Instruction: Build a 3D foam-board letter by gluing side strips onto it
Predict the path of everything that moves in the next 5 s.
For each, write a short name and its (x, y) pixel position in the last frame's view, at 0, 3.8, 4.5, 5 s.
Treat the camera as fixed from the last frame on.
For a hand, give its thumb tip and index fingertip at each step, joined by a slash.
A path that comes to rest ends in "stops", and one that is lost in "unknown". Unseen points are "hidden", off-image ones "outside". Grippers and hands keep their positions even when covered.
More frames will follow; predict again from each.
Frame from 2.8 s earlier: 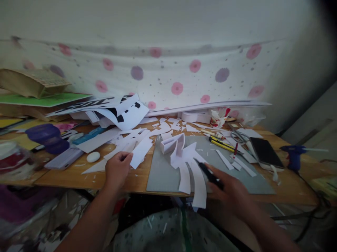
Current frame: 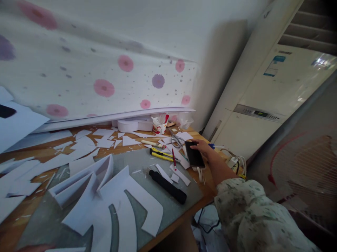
blue hot glue gun: (211, 146) (211, 146) (197, 184) outside
right hand: (190, 144)/(190, 142) (211, 174)/(208, 172) unknown

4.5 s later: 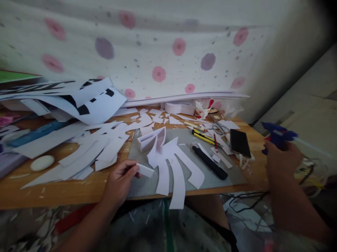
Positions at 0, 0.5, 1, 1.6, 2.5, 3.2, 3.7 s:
small white foam strip: (145, 170) (158, 205) (146, 193) (149, 185) (150, 186) (150, 194) (148, 208)
blue hot glue gun: (243, 170) (202, 222) (206, 236) (191, 233) (196, 224) (205, 215) (210, 214)
left hand: (138, 166)/(138, 166) (150, 193)/(148, 191) (138, 197)/(135, 186) (145, 192)/(146, 193) (146, 191)/(146, 193) (145, 200)/(144, 199) (139, 210)/(134, 210)

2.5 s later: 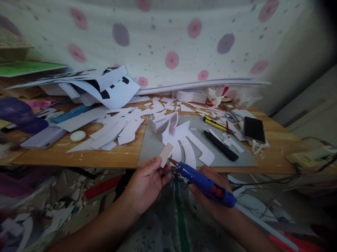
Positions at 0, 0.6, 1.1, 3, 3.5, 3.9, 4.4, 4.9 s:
small white foam strip: (165, 155) (166, 159) (166, 168) hidden hidden hidden (169, 141) (167, 140)
blue hot glue gun: (206, 185) (215, 179) (219, 179) (312, 134) (292, 133) (279, 133) stops
left hand: (162, 158)/(162, 159) (162, 162)/(161, 163) (159, 167)/(154, 169) unknown
right hand: (193, 184)/(200, 191) (197, 181)/(203, 185) (202, 186)/(204, 185) (294, 130)/(294, 134) unknown

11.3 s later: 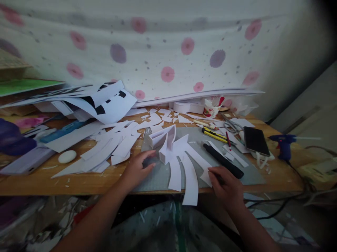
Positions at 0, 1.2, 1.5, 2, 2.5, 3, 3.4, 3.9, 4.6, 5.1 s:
small white foam strip: (163, 157) (160, 153) (158, 152) (159, 154) (160, 155) (163, 158) stops
white foam-board letter: (177, 150) (180, 148) (179, 147) (180, 163) (181, 158) (175, 155) (175, 152) stops
left hand: (153, 163)/(155, 151) (165, 157)/(161, 154) (163, 155)/(159, 149) (161, 161)/(157, 152) (162, 163)/(160, 151) (164, 165)/(162, 156) (151, 163)/(163, 157) stops
right hand: (210, 174)/(207, 172) (210, 168)/(202, 162) (191, 177)/(183, 170) (204, 179)/(202, 161) (195, 151)/(193, 150) (181, 152)/(180, 146) (165, 162)/(170, 166) stops

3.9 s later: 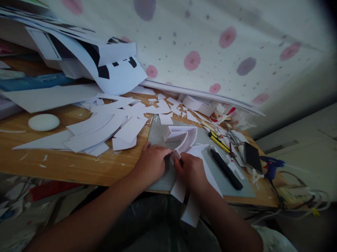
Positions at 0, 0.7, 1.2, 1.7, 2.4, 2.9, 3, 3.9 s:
white foam-board letter: (190, 152) (190, 152) (190, 152) (190, 152) (190, 152) (191, 152) (191, 153) (198, 153)
left hand: (161, 158)/(173, 154) (160, 159)/(173, 156) (160, 158)/(173, 154) (160, 157)/(176, 149) (159, 158)/(176, 150) (161, 156)/(174, 150) (163, 155)/(173, 148) (176, 159)/(172, 152)
right hand: (175, 158)/(178, 166) (175, 158)/(176, 165) (175, 159)/(178, 166) (176, 157)/(180, 166) (175, 157)/(177, 163) (177, 159)/(179, 165) (189, 161)/(188, 165) (219, 182)/(214, 179)

